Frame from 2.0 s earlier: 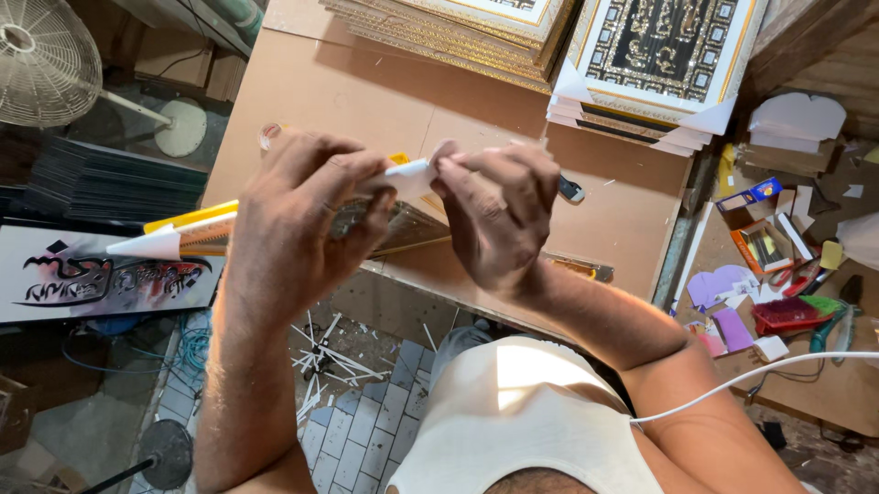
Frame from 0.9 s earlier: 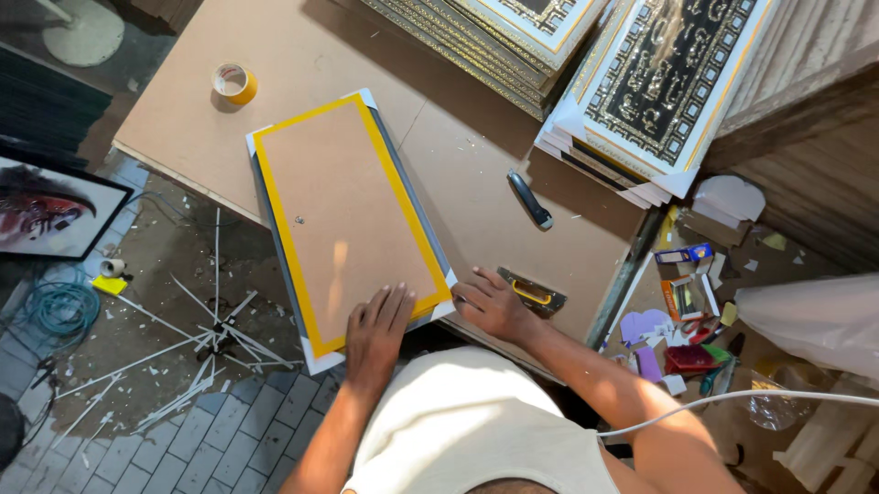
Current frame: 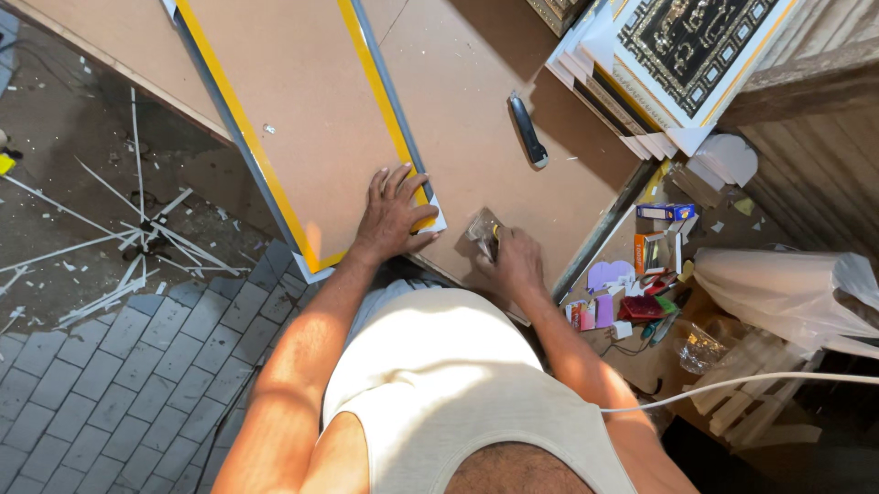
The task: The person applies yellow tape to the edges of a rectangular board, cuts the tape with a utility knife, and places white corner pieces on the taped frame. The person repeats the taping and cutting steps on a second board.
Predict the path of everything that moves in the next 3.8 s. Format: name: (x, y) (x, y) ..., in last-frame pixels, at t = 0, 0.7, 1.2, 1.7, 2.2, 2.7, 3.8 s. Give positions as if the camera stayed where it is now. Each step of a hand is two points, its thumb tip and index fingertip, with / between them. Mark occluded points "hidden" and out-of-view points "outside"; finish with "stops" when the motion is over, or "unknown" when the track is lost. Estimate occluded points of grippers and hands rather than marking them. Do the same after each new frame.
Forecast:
yellow-taped frame with white corners: (302, 113) (309, 126) (321, 123) (398, 46) (694, 17) outside outside
metal staple gun with yellow handle: (486, 236) (454, 238) (524, 232) (510, 224) stops
white corner piece: (437, 220) (437, 220) (455, 225) (618, 228) (729, 163) (717, 108) (689, 131)
left hand: (436, 238)/(431, 216) (438, 240)/(435, 219) (317, 202)/(301, 196) (404, 228)/(393, 182) (332, 159)/(308, 111) (297, 174)/(293, 114) (281, 164)/(286, 114)
right hand: (481, 258)/(499, 241) (440, 245)/(462, 250) (484, 251)/(502, 250) (519, 248)/(486, 211) (675, 107)/(681, 91) (687, 29)/(697, 35) outside

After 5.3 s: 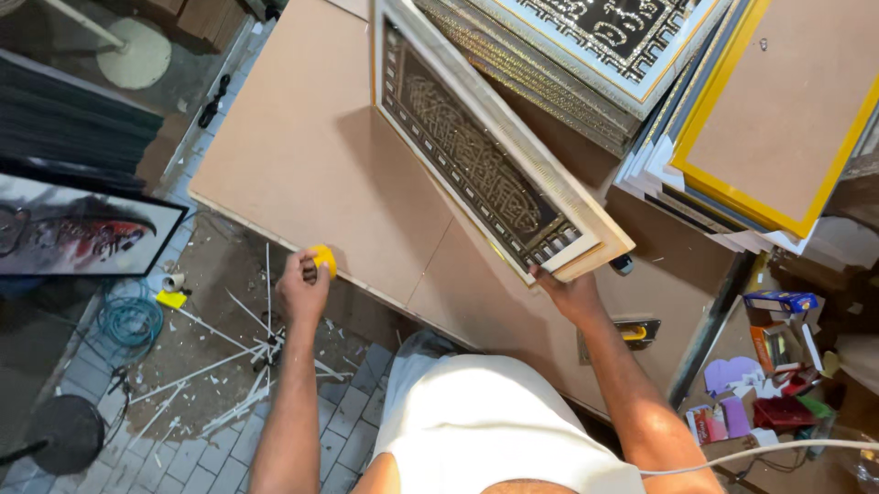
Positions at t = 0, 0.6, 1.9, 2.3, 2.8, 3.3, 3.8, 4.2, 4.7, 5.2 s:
gray-edged picture frame: (481, 151) (414, 247) (432, 260) stops
yellow tape roll: (319, 262) (372, 373) (458, 386) (465, 377) (465, 376) (464, 375) (467, 376) (472, 362) stops
black utility knife: (621, 262) (621, 262) (621, 262) (621, 262) (621, 262) (621, 262) (610, 246) (522, 324) (485, 372) (504, 368)
left hand: (325, 264)/(313, 253) (379, 393)/(363, 384) (476, 396)/(470, 386) (482, 368)/(476, 366) (480, 362)/(476, 364) (480, 362)/(476, 365) (477, 369)/(474, 369) (475, 369)/(469, 369) (463, 372)/(463, 369) (458, 375)/(458, 372)
right hand: (535, 269)/(542, 251) (520, 309)/(486, 307) (554, 280)/(558, 277) (549, 272)/(551, 266) (546, 271)/(551, 266) (502, 397)/(478, 362) (606, 266)/(622, 239) (522, 344)/(516, 324) (486, 392)/(502, 379) (499, 388)/(523, 380)

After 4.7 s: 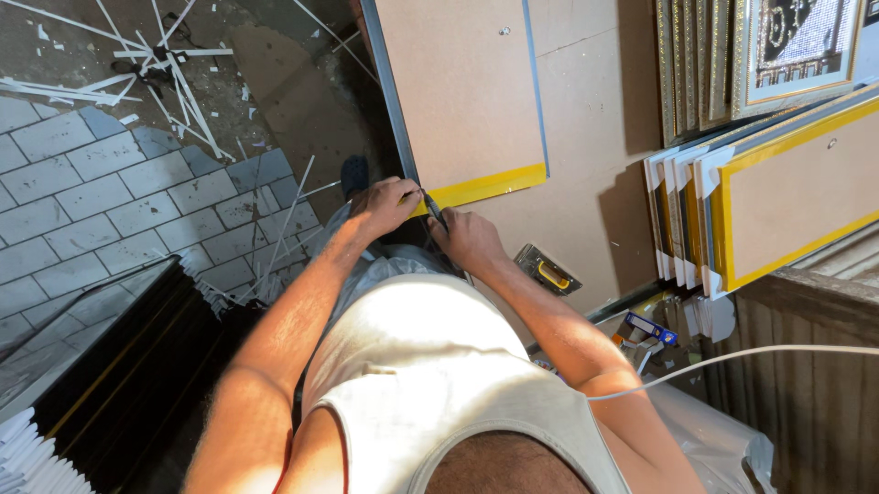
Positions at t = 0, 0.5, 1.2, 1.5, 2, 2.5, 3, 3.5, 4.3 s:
gray-edged picture frame: (460, 75) (460, 75) (460, 75) (460, 75) (460, 75) (443, 50) (460, 76) (419, 25) (419, 25)
yellow tape roll: (407, 206) (404, 205) (431, 153) (430, 158) (431, 166) (436, 184) (472, 181) (383, 107) outside
black utility knife: (434, 210) (456, 217) (466, 96) stops
left hand: (420, 192)/(418, 192) (415, 190)/(411, 190) (460, 201)/(458, 164) (449, 205)/(457, 165) (442, 208)/(462, 164) (446, 221)/(468, 179) (475, 195)/(489, 176) (373, 123)/(423, 108) outside
right hand: (430, 222)/(448, 225) (449, 226)/(468, 237) (472, 190)/(451, 175) (538, 174)/(519, 155) (477, 203)/(465, 183) (608, 171)/(622, 154) (478, 235)/(529, 217) (395, 128)/(408, 129) (429, 206)/(428, 212)

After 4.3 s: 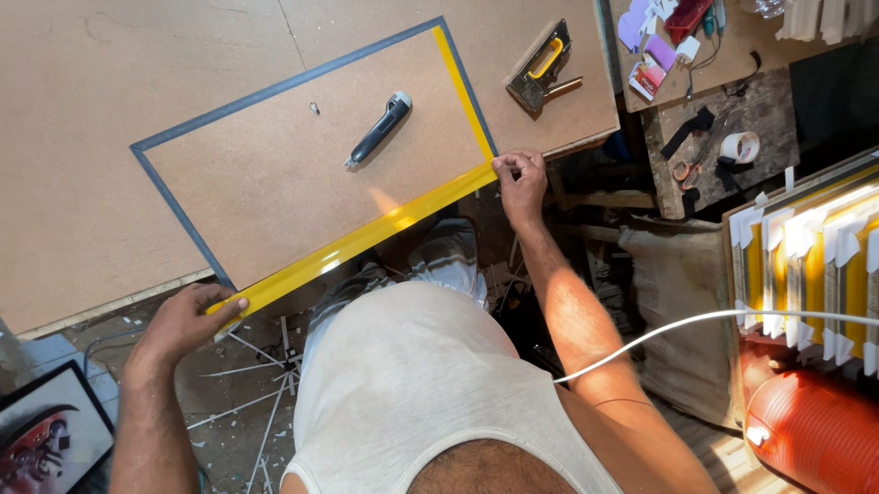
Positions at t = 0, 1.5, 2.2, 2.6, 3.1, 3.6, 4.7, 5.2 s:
yellow tape roll: (220, 313) (216, 304) (265, 302) (260, 300) (260, 294) (255, 297) (243, 246) (261, 249)
black utility knife: (379, 130) (379, 130) (379, 130) (388, 114) (283, 275) (297, 306) (339, 155) (339, 155)
left hand: (247, 302)/(234, 306) (234, 290)/(227, 294) (274, 283)/(270, 279) (272, 282)/(268, 284) (261, 282)/(259, 277) (256, 286)/(256, 281) (298, 271)/(265, 244) (296, 268)/(275, 242)
right hand: (492, 159)/(497, 159) (482, 160)/(503, 140) (407, 224)/(404, 174) (410, 118)/(390, 91) (285, 300)/(262, 268) (299, 322)/(278, 298) (438, 166)/(409, 157) (485, 139)/(469, 120)

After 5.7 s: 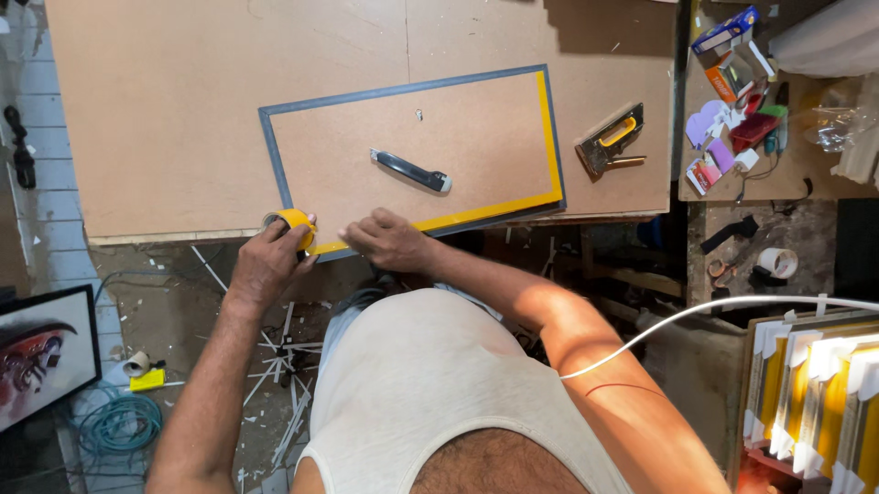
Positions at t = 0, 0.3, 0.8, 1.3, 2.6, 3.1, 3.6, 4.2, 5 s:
yellow tape roll: (291, 229) (280, 228) (404, 190) (444, 149) (312, 99) (313, 97) (317, 99) (229, 104) (236, 108)
left hand: (313, 259)/(305, 226) (300, 256)/(294, 222) (430, 181)/(424, 162) (461, 141)/(461, 98) (319, 81)/(310, 75) (316, 82)/(307, 76) (316, 87)/(307, 79) (211, 90)/(218, 89) (217, 94)/(224, 87)
right hand: (359, 246)/(344, 229) (528, 214)/(531, 187) (508, 175)/(512, 156) (485, 122)/(492, 123) (464, 59)/(480, 30) (480, 89)/(531, 41) (424, 107)/(483, 53) (403, 116)/(457, 50) (368, 95)/(437, 58)

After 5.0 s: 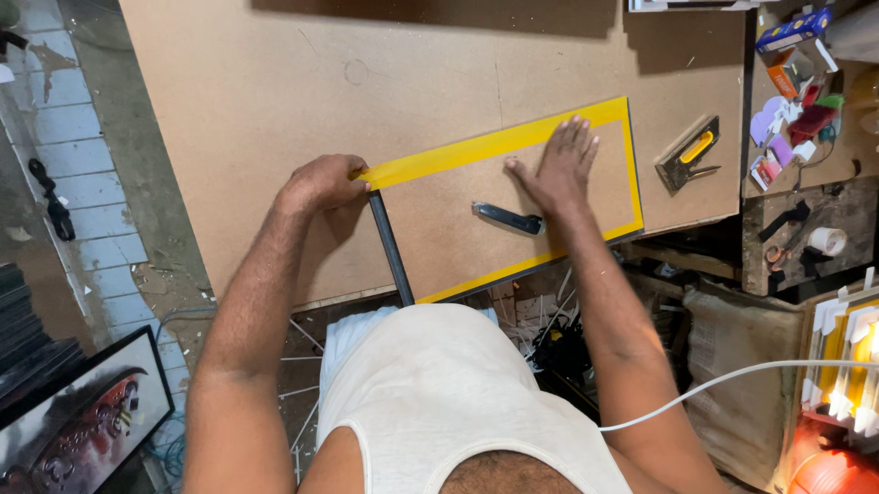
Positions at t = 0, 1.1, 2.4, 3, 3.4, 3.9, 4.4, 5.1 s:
yellow tape roll: (357, 181) (353, 177) (305, 148) (305, 148) (305, 148) (305, 148) (311, 136) (478, 249)
black utility knife: (507, 218) (400, 210) hidden (471, 195) stops
left hand: (367, 187)/(363, 173) (368, 185)/(358, 173) (405, 177)/(399, 156) (437, 166)/(430, 162) (438, 160)/(431, 156) (430, 163)/(423, 156) (351, 157)/(336, 144) (528, 315)/(539, 325)
right hand: (503, 168)/(561, 122) (398, 225)/(410, 213) (422, 199)/(409, 174) (637, 111)/(637, 103) (513, 148)/(511, 139) (599, 113)/(607, 107) (613, 162)/(618, 158) (560, 323)/(564, 279)

